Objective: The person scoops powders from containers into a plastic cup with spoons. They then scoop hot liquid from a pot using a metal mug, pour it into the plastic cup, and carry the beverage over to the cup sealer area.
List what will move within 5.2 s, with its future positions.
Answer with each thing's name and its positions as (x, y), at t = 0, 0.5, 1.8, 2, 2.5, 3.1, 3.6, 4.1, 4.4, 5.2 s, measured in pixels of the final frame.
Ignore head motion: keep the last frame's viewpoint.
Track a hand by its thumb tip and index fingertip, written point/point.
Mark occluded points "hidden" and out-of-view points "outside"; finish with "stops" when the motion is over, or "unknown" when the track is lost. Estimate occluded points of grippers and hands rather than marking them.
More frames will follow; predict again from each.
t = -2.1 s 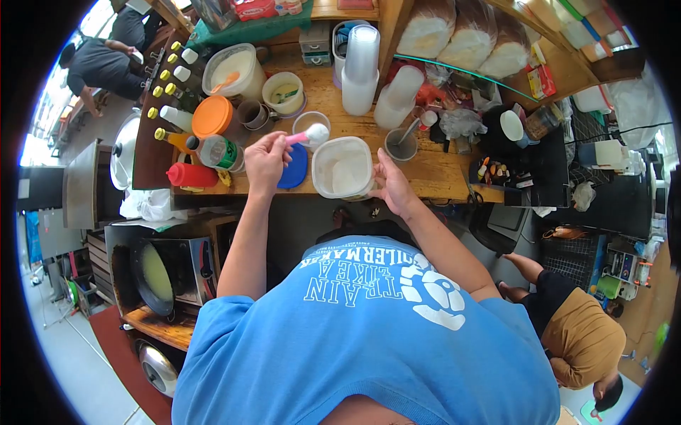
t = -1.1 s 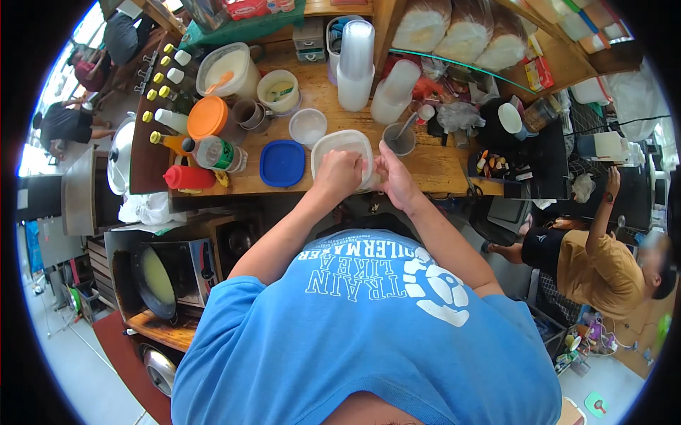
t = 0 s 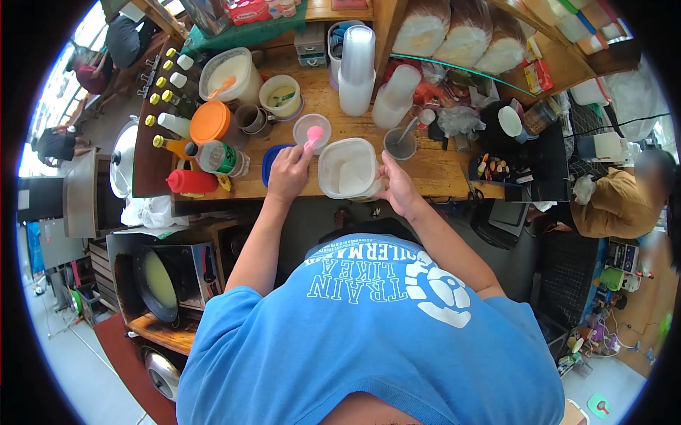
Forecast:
pink plastic spoon: (313, 137) (360, 176) (299, 132) (296, 133) (350, 162) (371, 189) hidden hidden hidden hidden
square container of white powder: (348, 169) (346, 162) (347, 166) (347, 165) (348, 168) (372, 197) hidden hidden hidden hidden
blue container lid: (273, 166) (273, 166) (273, 166) (273, 166) (238, 173) (311, 240) (570, 292) (595, 297) (602, 314) (615, 314)
left hand: (304, 154)/(310, 143) (359, 173)/(362, 171) (279, 135)/(279, 131) (277, 137)/(277, 133) (287, 171)/(283, 160) (334, 233)/(330, 222) (513, 281)/(524, 267) (590, 286)/(601, 272) (618, 258)/(634, 246) (596, 265)/(592, 256)
right hand: (387, 148)/(374, 172) (385, 150)/(374, 170) (387, 148)/(374, 170) (386, 147)/(370, 168) (388, 148)/(367, 167) (400, 177)/(391, 184) (523, 238)/(521, 224) (567, 258)/(566, 258) (574, 275)/(580, 262) (593, 281)/(596, 272)

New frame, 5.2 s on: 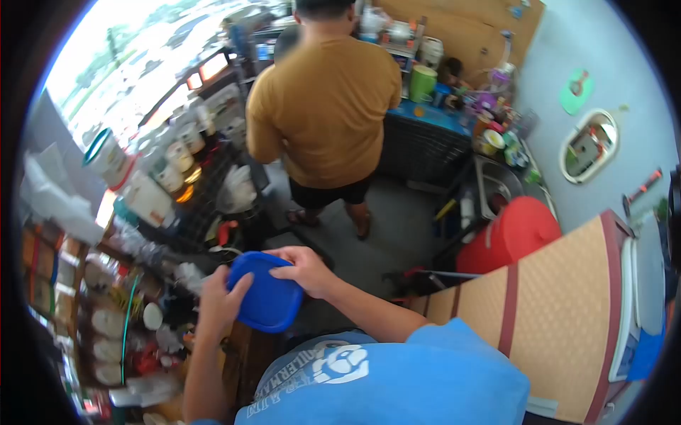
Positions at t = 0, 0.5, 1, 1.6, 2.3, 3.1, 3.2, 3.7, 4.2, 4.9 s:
square container of white powder: hidden (182, 259) (89, 143) (109, 141) (123, 181) (131, 206) (133, 210) stops
blue container lid: (265, 291) (139, 243) (47, 150) (87, 125) (108, 172) (122, 185) (125, 187) stops
left hand: (242, 273)/(236, 273) (124, 245)/(128, 233) (40, 184)/(53, 170) (75, 139)/(82, 146) (100, 182)/(103, 183) (116, 194)/(117, 197) (119, 193)/(120, 196) (117, 207)/(126, 211) (186, 423)/(185, 422) outside/(167, 424)
right hand: (271, 272)/(263, 260) (432, 170)/(444, 162) (414, 211)/(407, 204) (348, 280)/(350, 273) (368, 301)/(373, 292) (377, 314)/(382, 311) (377, 315)/(382, 311) (356, 312)/(361, 307) (291, 340)/(294, 332) outside/(217, 418)

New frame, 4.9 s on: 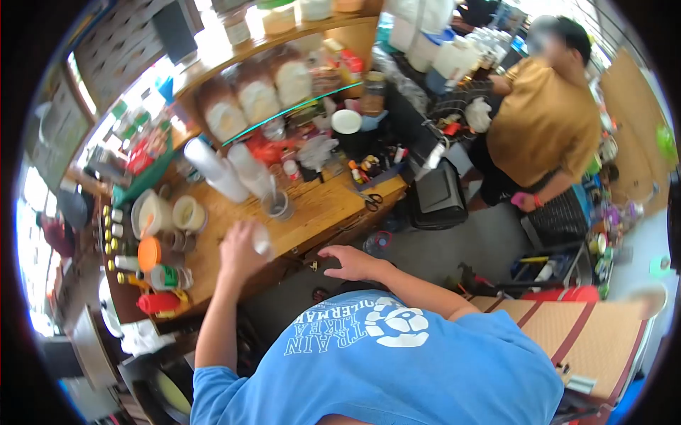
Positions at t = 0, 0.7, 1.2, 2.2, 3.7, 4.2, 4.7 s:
clear plastic cup: (259, 241) (507, 171) (513, 144) (511, 131) (506, 129) (506, 143) (289, 267)
left hand: (264, 245)/(255, 217) (422, 239)/(415, 203) (391, 270)/(385, 252) (368, 293)/(361, 288) (354, 307)/(347, 305) (356, 329)/(349, 330) (350, 379)/(347, 380)
right hand: (328, 270)/(324, 252) (498, 171)/(503, 164) (508, 139)/(511, 138) (502, 125)/(510, 126) (499, 129)/(502, 123) (503, 150)/(493, 130) (297, 272)/(277, 257)

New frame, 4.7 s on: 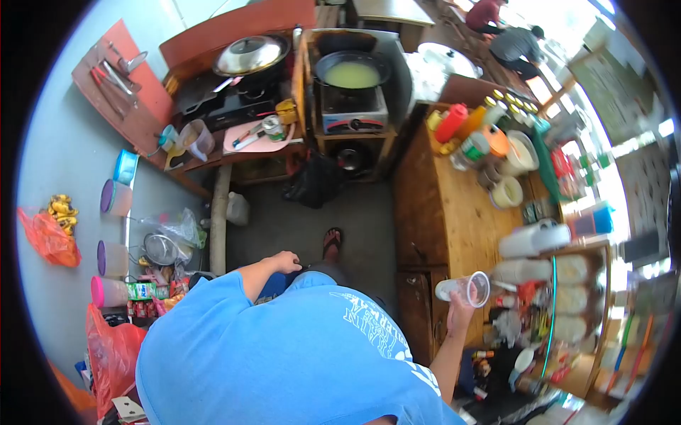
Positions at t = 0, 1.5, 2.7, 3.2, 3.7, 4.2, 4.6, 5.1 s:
clear plastic cup: (465, 290) (493, 226) stops
metal mug: (484, 179) (484, 179) (484, 179) (490, 180) (530, 211) outside outside outside
brown-stained plastic cup: (490, 176) (500, 172) (471, 186) (472, 182) stops
left hand: (300, 266)/(296, 260) (501, 179)/(512, 169) (473, 179)/(491, 175) (472, 179)/(493, 174) (513, 210)/(516, 211) outside outside outside
right hand: (454, 291)/(469, 278) (444, 285)/(446, 284) (488, 189)/(499, 191) (493, 182)/(493, 186) (531, 224)/(529, 230) outside outside outside

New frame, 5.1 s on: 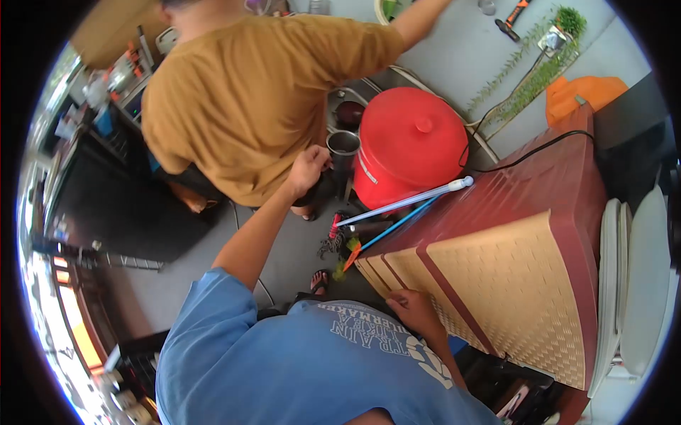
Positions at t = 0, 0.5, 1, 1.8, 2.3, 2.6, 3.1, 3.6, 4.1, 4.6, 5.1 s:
metal mug: (343, 148) (336, 102) (313, 129) (473, 417) outside outside outside outside outside outside outside
left hand: (329, 150)/(332, 159) (347, 106)/(344, 108) (352, 141)/(344, 141) (477, 420)/(477, 416) outside outside outside outside outside outside outside
right hand: (390, 300)/(393, 294) (411, 338)/(418, 335) (429, 396)/(435, 393) outside outside outside outside outside outside outside outside

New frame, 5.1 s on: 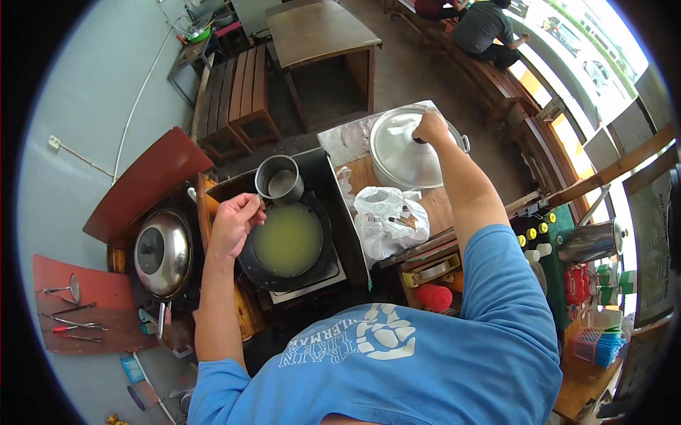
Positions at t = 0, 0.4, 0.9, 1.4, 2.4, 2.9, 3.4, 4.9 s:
clear plastic cup: (479, 399) (479, 399) (479, 399) (484, 401) (484, 414) (475, 423) outside hidden
metal mug: (279, 180) (316, 246) (454, 387) (492, 397) (500, 411) (494, 421) (475, 389) hidden
left hand: (256, 195)/(262, 201) (284, 258)/(290, 259) (437, 385)/(433, 384) (483, 398)/(481, 396) (489, 413)/(491, 411) (483, 420)/(486, 418) (469, 388)/(464, 388) outside
right hand: (417, 132)/(423, 121) (437, 151)/(451, 143) (426, 417)/(424, 416) (473, 399)/(495, 391) (473, 412)/(494, 406) (467, 417)/(486, 416) outside unknown

